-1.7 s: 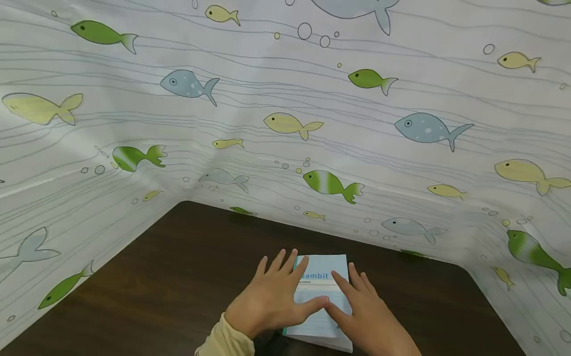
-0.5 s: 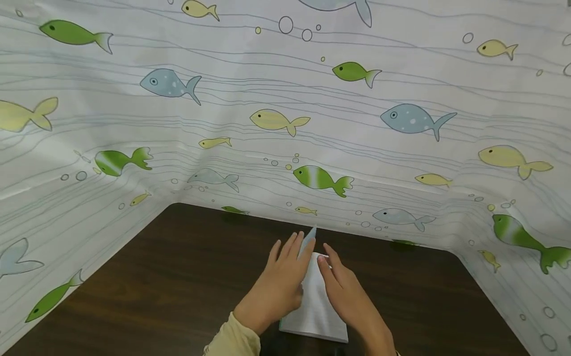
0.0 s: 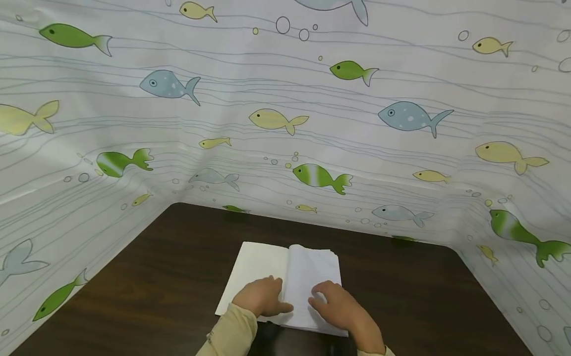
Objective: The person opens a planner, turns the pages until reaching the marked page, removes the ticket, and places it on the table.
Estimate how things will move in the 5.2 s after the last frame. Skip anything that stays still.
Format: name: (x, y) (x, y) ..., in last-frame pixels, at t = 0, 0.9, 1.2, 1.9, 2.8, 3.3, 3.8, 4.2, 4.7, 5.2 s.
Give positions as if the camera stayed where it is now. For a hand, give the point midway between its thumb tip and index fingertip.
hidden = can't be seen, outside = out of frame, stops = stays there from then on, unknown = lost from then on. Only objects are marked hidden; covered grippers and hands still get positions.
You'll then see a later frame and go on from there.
right hand: (306, 300) (321, 291) (323, 290) (325, 289) (318, 292) (323, 288) (325, 289) (322, 295) (326, 290) (326, 289)

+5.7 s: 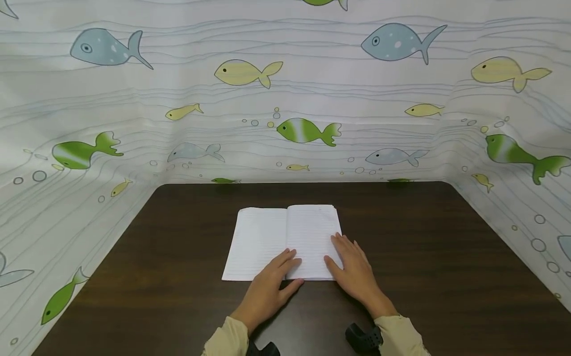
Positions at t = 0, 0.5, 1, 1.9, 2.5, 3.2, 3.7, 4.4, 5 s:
left hand: (297, 274) (297, 273) (293, 265) (290, 262) (290, 263) (292, 264) (290, 268) (275, 254) (261, 255)

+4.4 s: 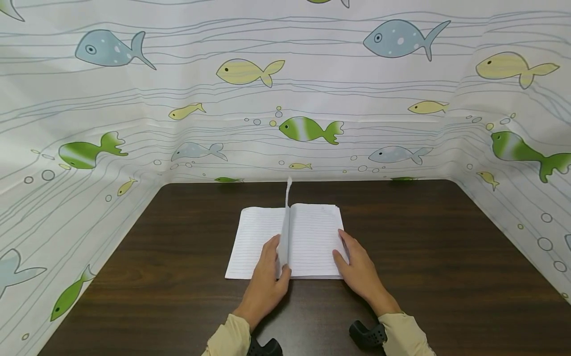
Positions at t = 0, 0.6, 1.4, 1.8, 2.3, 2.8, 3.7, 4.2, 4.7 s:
left hand: (278, 253) (264, 253) unknown

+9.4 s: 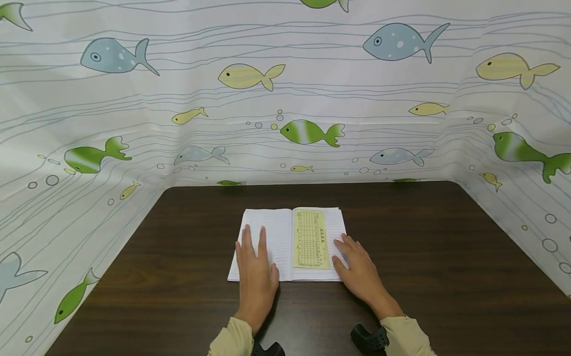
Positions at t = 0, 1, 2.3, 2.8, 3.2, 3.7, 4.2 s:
pale yellow paper ticket: (311, 238) (311, 238) (318, 245) (320, 243) (320, 244) (329, 239) (348, 234)
left hand: (263, 249) (294, 266) unknown
right hand: (331, 251) (330, 251) (328, 253) (327, 257) (330, 257) (338, 249) (360, 247)

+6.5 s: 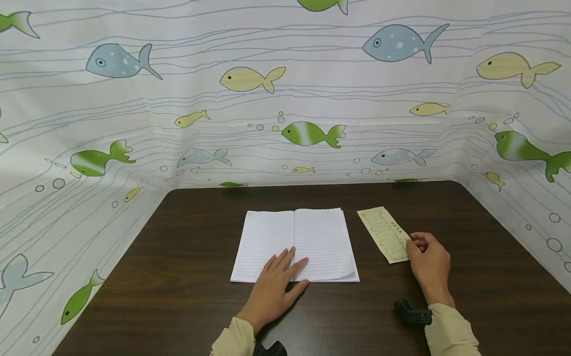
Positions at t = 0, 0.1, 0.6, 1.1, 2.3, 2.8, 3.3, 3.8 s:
pale yellow paper ticket: (385, 234) (389, 233) (395, 234) (397, 235) stops
right hand: (410, 240) (413, 240) (422, 242) (424, 244) (377, 233) (321, 252) (318, 259) (321, 259)

